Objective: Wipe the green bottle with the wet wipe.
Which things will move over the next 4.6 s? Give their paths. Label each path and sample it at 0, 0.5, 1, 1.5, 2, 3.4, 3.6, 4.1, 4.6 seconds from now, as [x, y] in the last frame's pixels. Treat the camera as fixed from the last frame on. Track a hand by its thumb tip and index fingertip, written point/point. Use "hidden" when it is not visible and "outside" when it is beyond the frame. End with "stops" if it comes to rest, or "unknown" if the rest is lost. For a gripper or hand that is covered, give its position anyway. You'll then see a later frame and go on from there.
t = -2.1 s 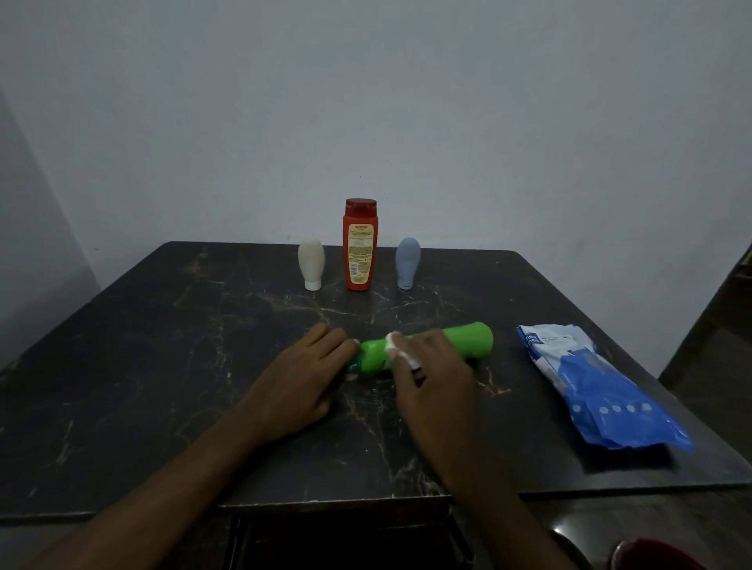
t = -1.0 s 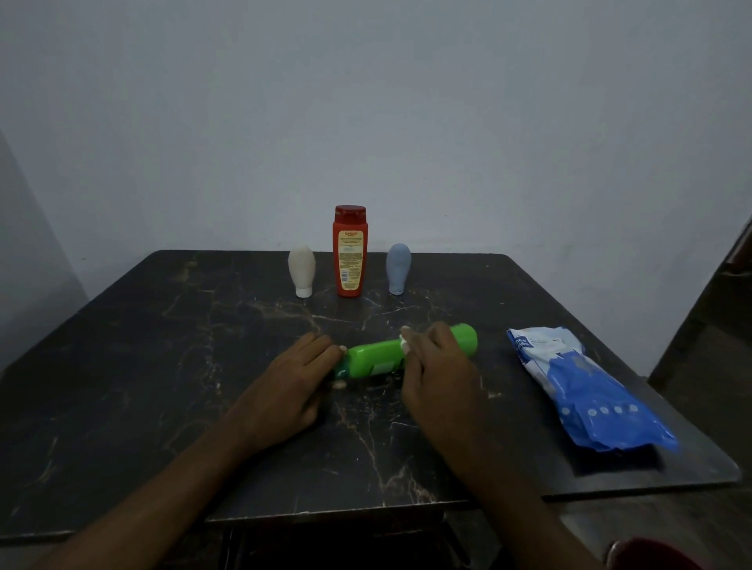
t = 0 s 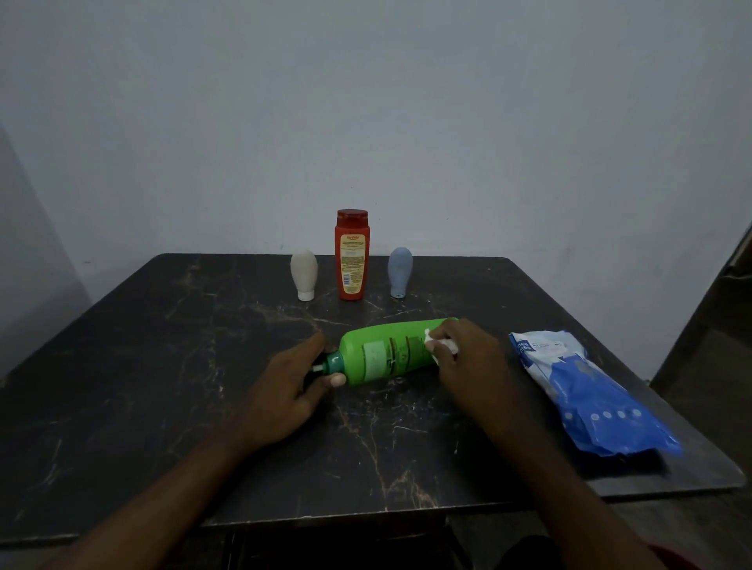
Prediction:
green pump bottle: [397, 349] [394, 348] [393, 351] [359, 329] [342, 313] [346, 377] stops
white wet wipe: [438, 344] [462, 346] [476, 339] [436, 352] [393, 368] [428, 375] stops
left hand: [345, 374]/[331, 369] [344, 371]/[332, 366] [342, 366]/[331, 361] [300, 311]/[302, 300] [372, 313]/[359, 284] [386, 386]/[384, 341] [385, 392]/[379, 341] [379, 402]/[374, 348] [380, 401]/[375, 349]
right hand: [434, 341]/[434, 341] [457, 342]/[461, 343] [472, 336]/[470, 323] [427, 348]/[429, 341] [388, 363]/[390, 353] [431, 402]/[431, 385] [431, 401]/[432, 387] [425, 374]/[422, 363] [424, 401]/[422, 381]

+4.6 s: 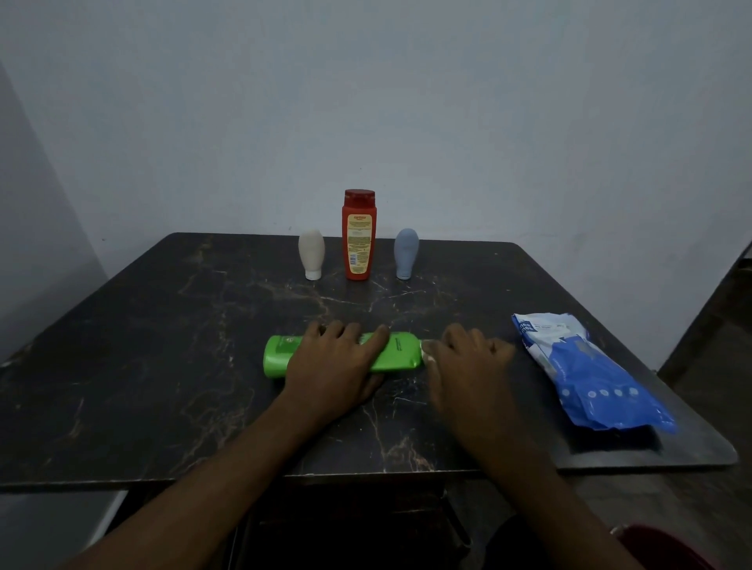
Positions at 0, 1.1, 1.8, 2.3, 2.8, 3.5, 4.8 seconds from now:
green pump bottle: [347, 354] [340, 336] [354, 339] [346, 331] [343, 326] stops
white wet wipe: [425, 353] [430, 346] [442, 344] [421, 340] [456, 311] [434, 335] [449, 307]
left hand: [382, 376]/[379, 326] [370, 352]/[362, 296] [380, 356]/[373, 302] [370, 356]/[363, 293] [370, 351]/[340, 295] [368, 352]/[342, 303] [368, 345]/[344, 301]
right hand: [425, 376]/[423, 356] [431, 346]/[427, 338] [438, 337]/[430, 319] [426, 341]/[418, 332] [457, 310]/[458, 281] [435, 319]/[434, 309] [450, 296]/[450, 286]

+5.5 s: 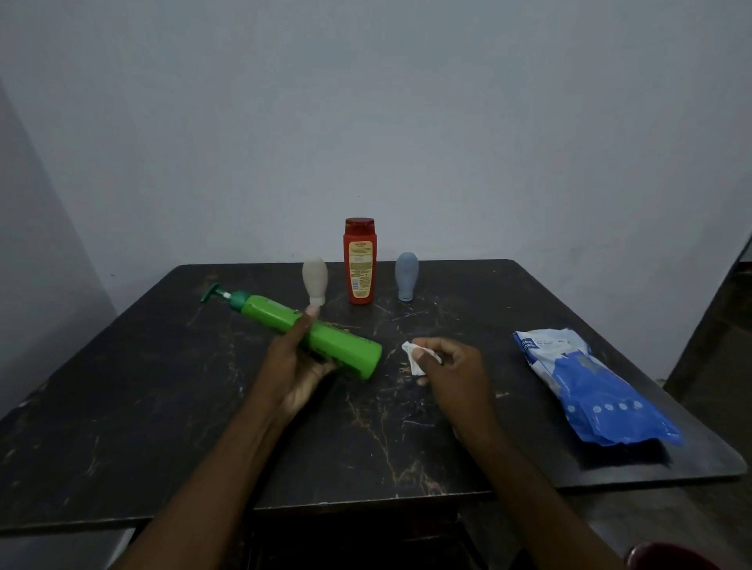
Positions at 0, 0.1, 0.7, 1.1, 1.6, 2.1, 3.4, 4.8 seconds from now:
green pump bottle: [305, 333] [313, 334] [319, 326] stops
white wet wipe: [417, 357] [412, 346] [386, 339] [368, 357] [383, 347] [369, 359] [375, 347] [373, 377]
left hand: [321, 314]/[323, 313] [329, 316]/[329, 314] [319, 301]/[326, 320] [322, 304]/[331, 318] [329, 308]/[332, 318] [329, 309]/[331, 319] [329, 309]/[329, 316] [335, 300]/[333, 314]
right hand: [419, 348]/[415, 339] [413, 338]/[410, 328] [387, 340]/[390, 320] [369, 355]/[370, 345] [383, 342]/[386, 341] [372, 353]/[374, 345] [380, 345]/[382, 338] [373, 367]/[379, 367]

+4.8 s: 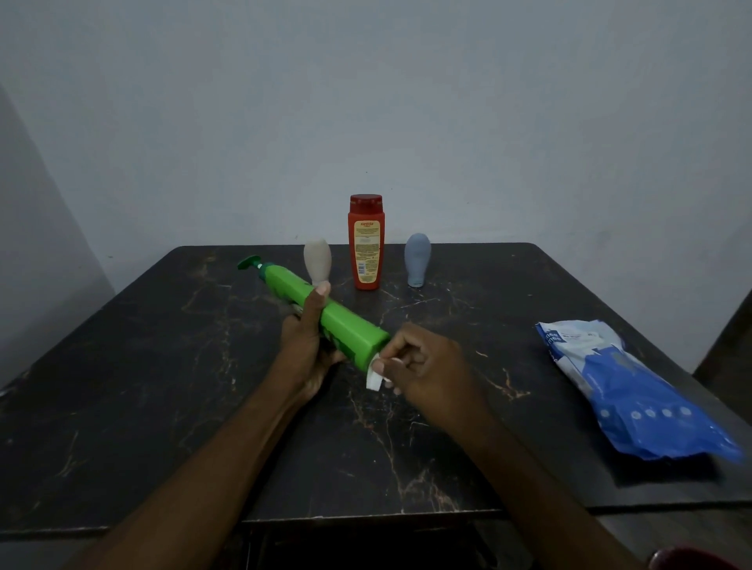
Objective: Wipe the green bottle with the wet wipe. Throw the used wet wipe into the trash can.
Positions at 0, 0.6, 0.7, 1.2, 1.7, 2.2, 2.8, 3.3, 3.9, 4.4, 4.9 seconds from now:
green pump bottle: [322, 314] [349, 290] [360, 284] [428, 246] [468, 227] [460, 233] [463, 231] [464, 214] [464, 214] hidden hidden
white wet wipe: [377, 373] [402, 369] [405, 367] [472, 311] [507, 268] [484, 267] [497, 256] [520, 223] [725, 223] outside outside
left hand: [335, 285]/[334, 301] [358, 288]/[328, 267] [370, 284]/[342, 248] [438, 230]/[435, 199] [476, 213]/[466, 188] [470, 218]/[458, 194] [471, 209]/[442, 183] [521, 237]/[514, 228] [707, 225]/[705, 230] outside outside
right hand: [378, 361]/[385, 362] [407, 359]/[393, 329] [411, 356]/[396, 328] [478, 307]/[471, 293] [515, 266]/[509, 253] [491, 266]/[488, 256] [501, 258]/[500, 244] [527, 232]/[525, 218] [746, 230]/[747, 220] outside outside

